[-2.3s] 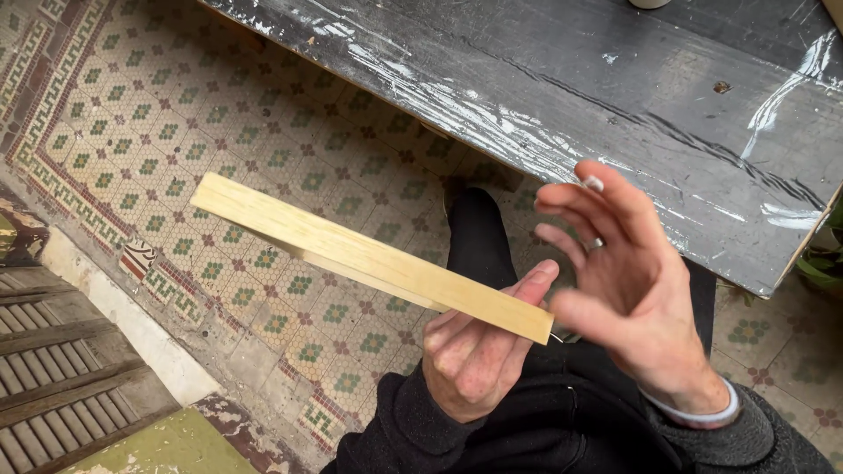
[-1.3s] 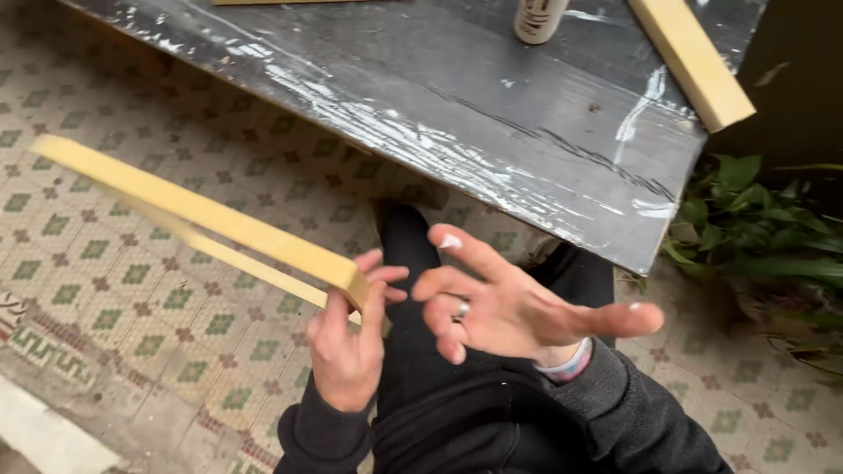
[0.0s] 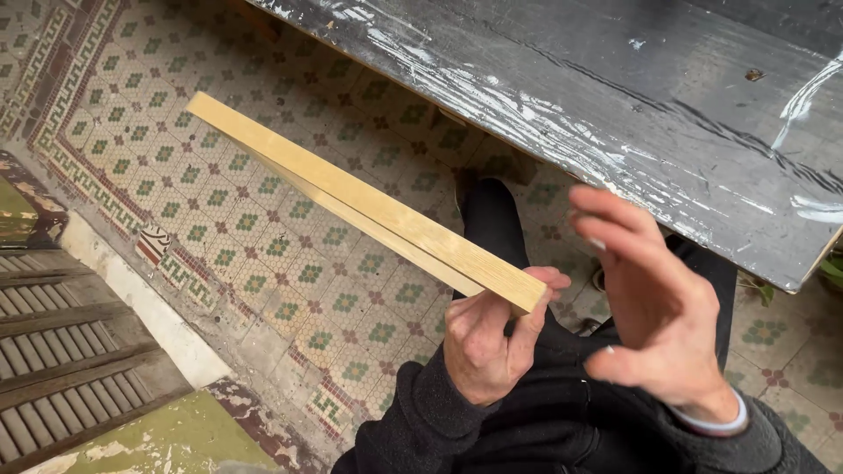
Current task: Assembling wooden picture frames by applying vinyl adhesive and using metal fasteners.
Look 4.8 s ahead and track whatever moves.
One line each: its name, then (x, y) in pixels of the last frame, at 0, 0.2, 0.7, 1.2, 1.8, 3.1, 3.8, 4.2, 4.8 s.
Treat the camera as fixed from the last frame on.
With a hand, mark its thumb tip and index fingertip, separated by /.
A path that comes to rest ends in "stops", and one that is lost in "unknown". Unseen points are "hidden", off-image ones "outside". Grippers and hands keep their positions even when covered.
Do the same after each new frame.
light wooden picture frame: (366, 208) (381, 203) (359, 191) (343, 205) (369, 203) (391, 208) (400, 205) (408, 203) (411, 208)
left hand: (544, 293)/(549, 278) (545, 290)/(545, 281) (551, 312)/(554, 289) (541, 310)/(549, 288) (543, 309)/(543, 284) (554, 310)/(554, 284) (563, 314)/(559, 298) (570, 321)/(570, 296) (565, 316)/(567, 292)
right hand: (582, 367)/(592, 212) (566, 365)/(577, 176) (569, 364)/(510, 158) (568, 398)/(565, 220) (552, 395)/(562, 285) (540, 470)/(566, 286) (607, 446)/(567, 282) (609, 469)/(572, 320) (594, 423)/(589, 285)

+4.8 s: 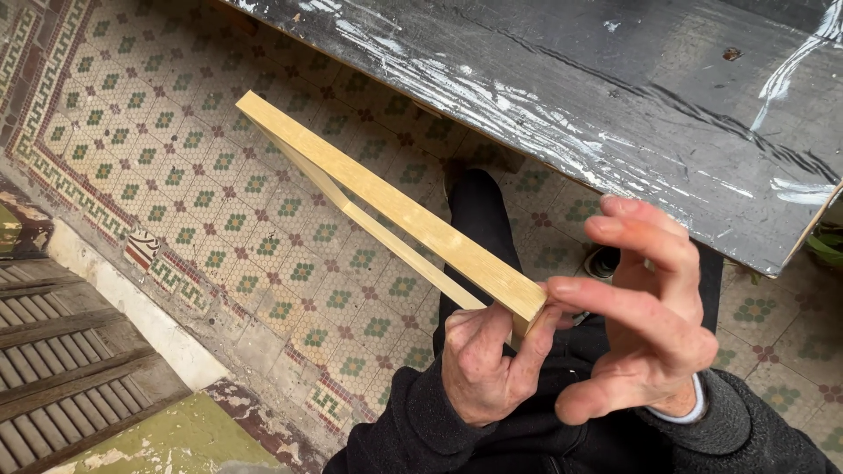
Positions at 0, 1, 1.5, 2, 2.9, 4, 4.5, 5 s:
light wooden picture frame: (390, 208) (401, 205) (398, 206) (396, 208) (406, 213) (281, 280) (292, 268) (328, 255)
left hand: (551, 312)/(552, 287) (555, 314)/(553, 290) (553, 312)/(549, 281) (552, 311)/(548, 284) (560, 328)/(561, 308) (520, 261)/(514, 241) (519, 266)/(517, 249) (533, 290)/(530, 273)
right hand: (577, 424)/(571, 281) (585, 436)/(570, 283) (560, 450)/(556, 298) (554, 434)/(558, 294) (568, 323)/(611, 165) outside/(640, 318) (615, 434)/(705, 315) (570, 473)/(667, 336)

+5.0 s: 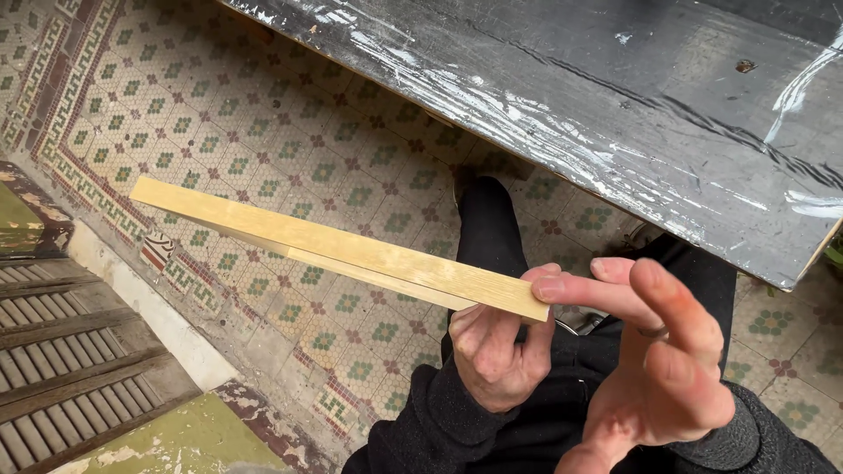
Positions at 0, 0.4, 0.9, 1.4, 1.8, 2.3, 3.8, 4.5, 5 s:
light wooden picture frame: (340, 252) (372, 236) (423, 231) (315, 207) (339, 213) (346, 270) (351, 275) (358, 266) (372, 260)
left hand: (542, 292)/(539, 274) (552, 298)/(548, 269) (499, 281)/(508, 254) (363, 245)/(359, 189) (433, 257)/(423, 226) (492, 294)/(483, 265) (513, 291)/(508, 266) (515, 299)/(511, 273) (528, 305)/(525, 284)
right hand: (577, 473)/(677, 336) (651, 463)/(736, 351) (679, 399)/(706, 239) (700, 389)/(671, 228) (705, 431)/(638, 233) outside/(654, 337) (657, 458)/(627, 255) outside/(573, 292) (743, 464)/(584, 281)

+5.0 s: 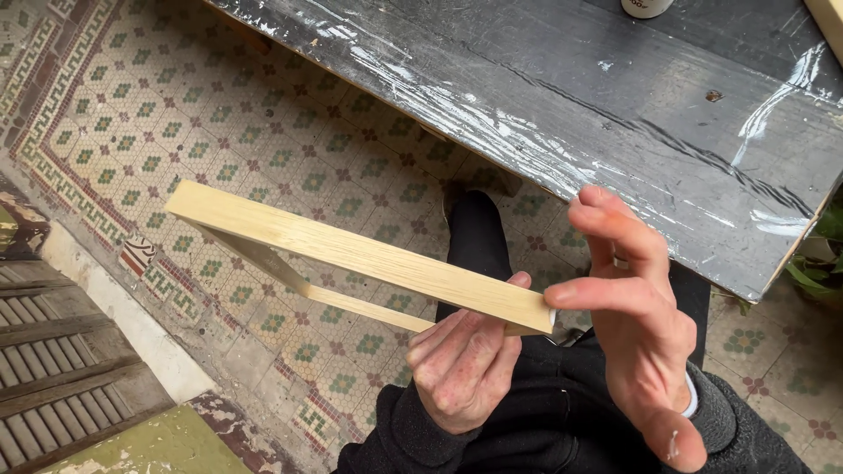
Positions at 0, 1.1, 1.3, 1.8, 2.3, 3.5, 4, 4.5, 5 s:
light wooden picture frame: (360, 261) (370, 257) (370, 257) (366, 260) (374, 255) (364, 233) (402, 246) (335, 274) (355, 256)
left hand: (511, 308)/(509, 287) (518, 313)/(514, 292) (517, 313)/(514, 293) (514, 314)/(511, 294) (515, 315)/(516, 292) (340, 238)/(350, 192) (450, 262)/(427, 217) (504, 292)/(482, 255) (501, 296)/(481, 256)
right hand: (712, 454)/(565, 284) (688, 465)/(573, 297) (679, 466)/(578, 293) (679, 464)/(573, 294) outside/(612, 316) (653, 402)/(616, 275) (683, 421)/(618, 276) (655, 464)/(619, 284) (646, 469)/(630, 271)

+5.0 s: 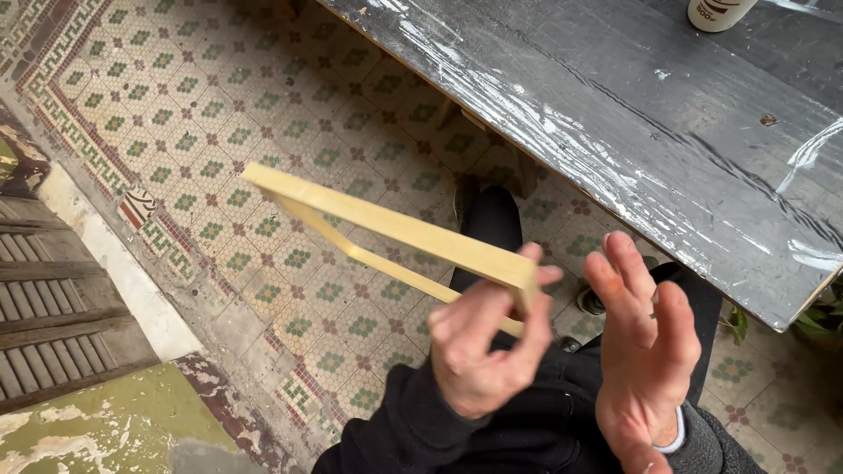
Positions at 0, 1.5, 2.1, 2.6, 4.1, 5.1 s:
light wooden picture frame: (389, 230) (399, 318) (392, 279) (327, 249) (325, 262) (352, 254)
left hand: (531, 292)/(519, 248) (496, 348)/(483, 263) (398, 293)/(403, 260) (509, 291)/(486, 286) (526, 291)/(509, 291) (537, 311)/(516, 302)
right hand: outside/(673, 283) outside/(609, 335) (640, 466)/(611, 274) (576, 471)/(615, 292) outside/(581, 290) outside/(607, 325)

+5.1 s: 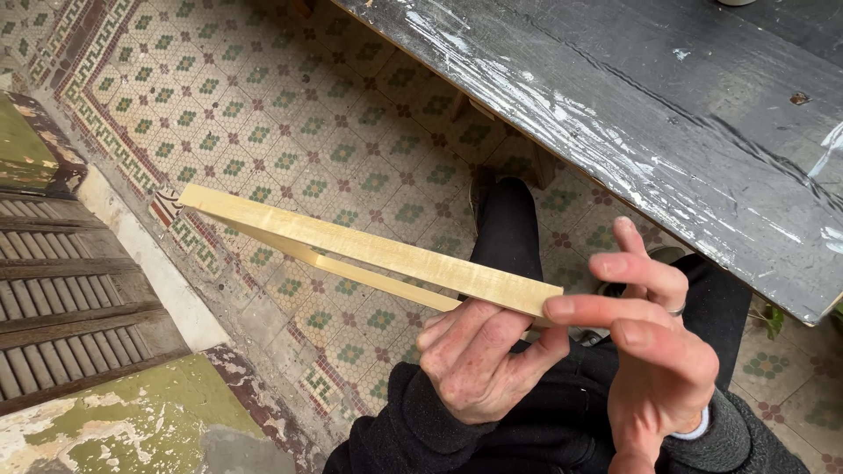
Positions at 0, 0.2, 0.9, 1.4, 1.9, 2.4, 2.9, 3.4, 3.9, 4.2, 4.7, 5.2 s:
light wooden picture frame: (369, 253) (371, 254) (376, 232) (346, 263) (365, 310) (354, 314) (373, 312) stops
left hand: (558, 309)/(536, 299) (563, 306)/(535, 303) (517, 288)/(491, 280) (354, 252)/(340, 223) (470, 320)/(459, 264) (470, 321)/(459, 265) (489, 331)/(482, 272) (495, 334)/(490, 275) (498, 332)/(494, 278) (491, 332)/(490, 278) (495, 329)/(490, 275) (483, 321)/(491, 276)
right hand: outside/(632, 323) (669, 473)/(662, 332) (706, 463)/(685, 300) (739, 415)/(595, 254) outside/(590, 309) outside/(613, 347) outside/(544, 332) outside/(579, 331) outside/(553, 341) outside/(560, 342) outside/(563, 352) outside/(582, 366)

